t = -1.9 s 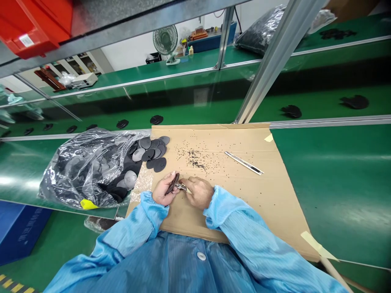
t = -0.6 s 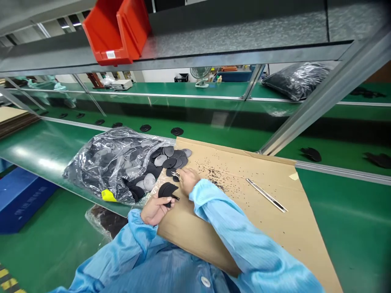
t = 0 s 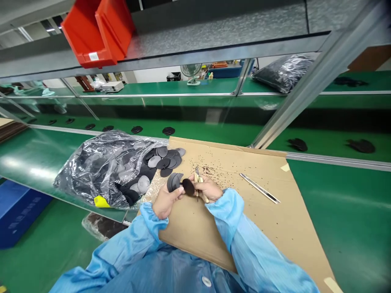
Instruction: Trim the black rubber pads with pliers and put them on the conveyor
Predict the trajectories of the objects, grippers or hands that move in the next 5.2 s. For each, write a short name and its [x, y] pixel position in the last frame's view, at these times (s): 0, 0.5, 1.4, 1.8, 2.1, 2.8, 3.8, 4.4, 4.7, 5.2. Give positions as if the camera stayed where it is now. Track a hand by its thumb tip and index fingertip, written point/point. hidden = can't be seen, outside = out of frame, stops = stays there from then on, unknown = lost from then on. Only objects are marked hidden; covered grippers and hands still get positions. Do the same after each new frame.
cream-handled cutting pliers: [198, 178] [208, 179] [205, 182] [207, 182] [209, 180] [201, 189] [214, 181] [215, 180] [217, 180] [214, 180]
black rubber pad: [175, 182] [175, 183] [178, 186] [178, 186] [180, 186] [178, 187] [178, 170] [198, 133] stops
left hand: [183, 188]/[179, 182] [193, 186]/[187, 181] [195, 187]/[192, 179] [196, 188]/[194, 181] [198, 187]/[195, 180] [186, 183]/[189, 180] [191, 167]/[186, 161] [213, 153]/[209, 146] [207, 175]/[202, 173] [202, 178]/[199, 177]
right hand: [191, 184]/[190, 178] [197, 182]/[197, 180] [195, 184]/[196, 182] [194, 187]/[196, 182] [195, 185]/[199, 183] [194, 188]/[192, 186] [205, 178]/[203, 177] [209, 176]/[206, 176] [209, 175]/[208, 176] [204, 176]/[204, 177]

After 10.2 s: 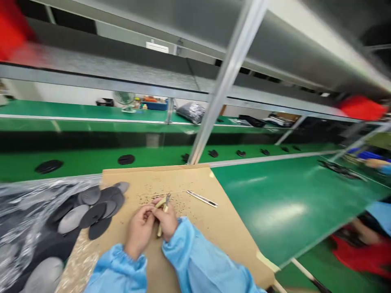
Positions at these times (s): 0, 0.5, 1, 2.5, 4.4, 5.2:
cream-handled cutting pliers: [164, 208] [163, 209] [163, 208] [164, 208] [169, 157] [164, 200]
black rubber pad: [185, 158] [185, 158] [185, 158] [185, 158] [172, 155] [149, 204]
left hand: [154, 211]/[156, 209] [156, 213]/[153, 208] [156, 211]/[154, 208] [156, 211]/[154, 208] [154, 208]/[157, 211] [135, 196]/[148, 203]
right hand: [151, 209]/[154, 202] [151, 211]/[154, 203] [152, 210]/[154, 203] [152, 210]/[154, 203] [169, 161]/[172, 157] [156, 203]/[154, 202]

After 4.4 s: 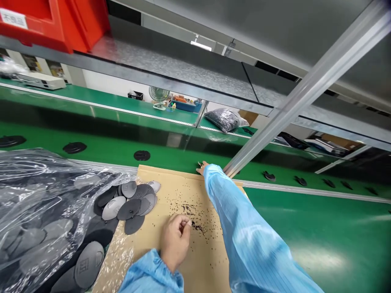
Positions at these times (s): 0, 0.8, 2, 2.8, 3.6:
cream-handled cutting pliers: [200, 164] [204, 218] [197, 226] [200, 228] [190, 236]
black rubber pad: [203, 164] [192, 226] [196, 231] [196, 233] [199, 242]
left hand: [188, 222]/[191, 226] [173, 204]/[183, 215] [181, 218]/[181, 219] [184, 218]/[178, 213] [183, 217]/[181, 213]
right hand: [198, 169]/[202, 165] [195, 218]/[192, 217] [197, 229]/[195, 229] [197, 227]/[196, 233] [189, 238]/[187, 234]

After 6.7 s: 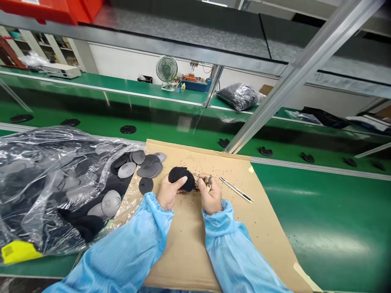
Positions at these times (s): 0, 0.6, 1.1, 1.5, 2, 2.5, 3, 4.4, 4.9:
cream-handled cutting pliers: [208, 182] [203, 184] [206, 187] [206, 188] [207, 188] [202, 190] [202, 194] [217, 183] [216, 183]
black rubber pad: [181, 180] [179, 184] [182, 186] [182, 187] [182, 188] [180, 182] [181, 185] hidden [154, 131]
thin black oval sheet: [181, 177] [186, 181] [188, 183] [188, 183] [189, 184] hidden hidden hidden hidden
left hand: [187, 177]/[183, 172] [193, 184]/[192, 178] [195, 187]/[195, 182] [195, 188]/[196, 185] [196, 188]/[195, 187] [189, 180]/[188, 178] [189, 183]/[191, 182] unknown
right hand: [199, 180]/[198, 179] [194, 182]/[194, 180] [194, 185]/[195, 186] [194, 185]/[196, 187] [194, 185]/[195, 186] [196, 187]/[192, 182] [195, 189]/[190, 188] [211, 177]/[208, 177] [211, 176]/[207, 181]

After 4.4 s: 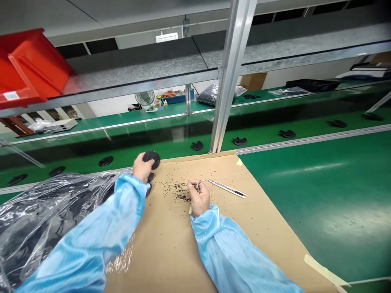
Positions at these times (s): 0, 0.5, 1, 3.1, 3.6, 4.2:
cream-handled cutting pliers: [198, 188] [198, 189] [195, 189] [160, 166] [181, 195] [183, 200]
black rubber pad: [197, 146] [197, 146] hidden [153, 203] [156, 203] [162, 203]
thin black oval sheet: hidden hidden hidden [155, 171] [165, 197] [168, 199]
right hand: [189, 184]/[189, 184] [191, 183]/[190, 188] [190, 182]/[189, 188] [157, 170]/[156, 168] [171, 193]/[174, 191] [170, 199]/[174, 198]

